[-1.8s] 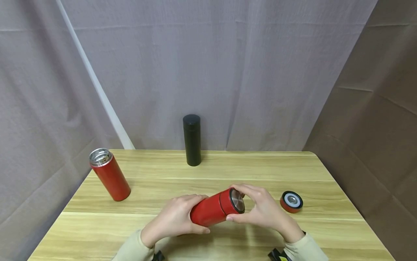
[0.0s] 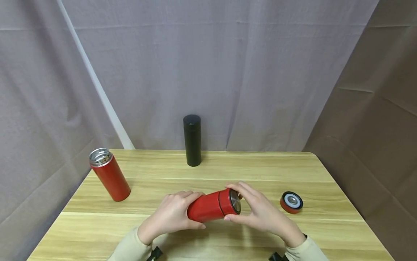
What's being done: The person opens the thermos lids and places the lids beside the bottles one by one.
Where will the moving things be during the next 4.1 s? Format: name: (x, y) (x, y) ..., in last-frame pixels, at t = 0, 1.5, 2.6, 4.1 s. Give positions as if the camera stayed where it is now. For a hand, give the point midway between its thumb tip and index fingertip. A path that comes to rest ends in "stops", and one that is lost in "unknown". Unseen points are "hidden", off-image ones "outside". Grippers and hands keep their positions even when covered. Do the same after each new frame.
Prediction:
red thermos lid: (230, 202) (231, 210) (229, 209) (227, 213)
right hand: (231, 201) (230, 210) (232, 205) (232, 216)

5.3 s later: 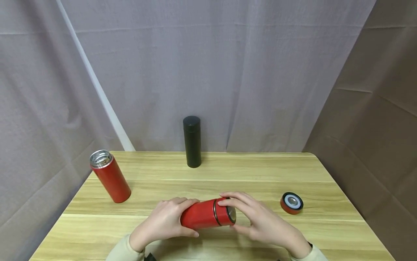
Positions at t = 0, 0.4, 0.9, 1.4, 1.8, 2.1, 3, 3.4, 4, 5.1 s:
red thermos lid: (225, 212) (225, 211) (226, 213) (227, 213) (227, 214) (227, 217) stops

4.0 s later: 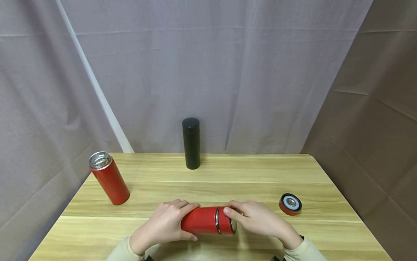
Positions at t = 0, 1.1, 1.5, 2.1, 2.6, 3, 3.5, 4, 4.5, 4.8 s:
red thermos lid: (227, 221) (226, 220) (227, 217) (228, 217) (230, 215) (230, 214) (229, 215) (229, 214) (231, 202) (233, 202)
right hand: (231, 210) (228, 219) (228, 209) (229, 218) (232, 215) (233, 214) (233, 213) (232, 211) (233, 204) (236, 203)

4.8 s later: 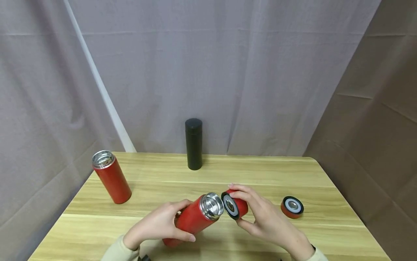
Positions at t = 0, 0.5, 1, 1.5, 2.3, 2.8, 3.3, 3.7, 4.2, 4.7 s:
red thermos bottle: (192, 220) (175, 195) (165, 181) (163, 180) (157, 180) (154, 179) (151, 178) stops
red thermos lid: (235, 204) (238, 201) (241, 201) (243, 199) (250, 180) (256, 182) (260, 188) stops
left hand: (204, 222) (189, 192) (176, 179) (174, 177) (168, 175) (165, 175) (162, 175) stops
right hand: (238, 204) (241, 200) (244, 198) (246, 197) (254, 180) (262, 179) (266, 185) (266, 187) stops

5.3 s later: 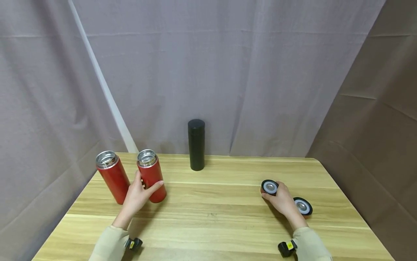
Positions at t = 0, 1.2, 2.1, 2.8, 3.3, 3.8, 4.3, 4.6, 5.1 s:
left hand: (164, 176) (159, 178) (180, 191) (196, 160) (198, 144) (203, 136) (206, 136) (207, 138) (211, 145)
right hand: (277, 187) (281, 185) (268, 179) (262, 182) (259, 185) (257, 186) (256, 187) stops

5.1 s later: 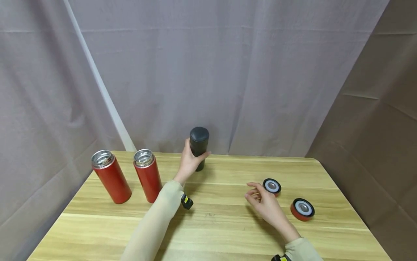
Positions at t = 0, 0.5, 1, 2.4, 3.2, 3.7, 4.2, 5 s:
black thermos bottle: (199, 149) (200, 156) (204, 167) (202, 202) (212, 215) (214, 218) (216, 224) (217, 233)
left hand: (210, 145) (212, 152) (217, 163) (218, 200) (224, 215) (227, 222) (227, 227) (229, 235)
right hand: (252, 188) (252, 187) (249, 186) (242, 193) (234, 204) (228, 213) (229, 218) (230, 227)

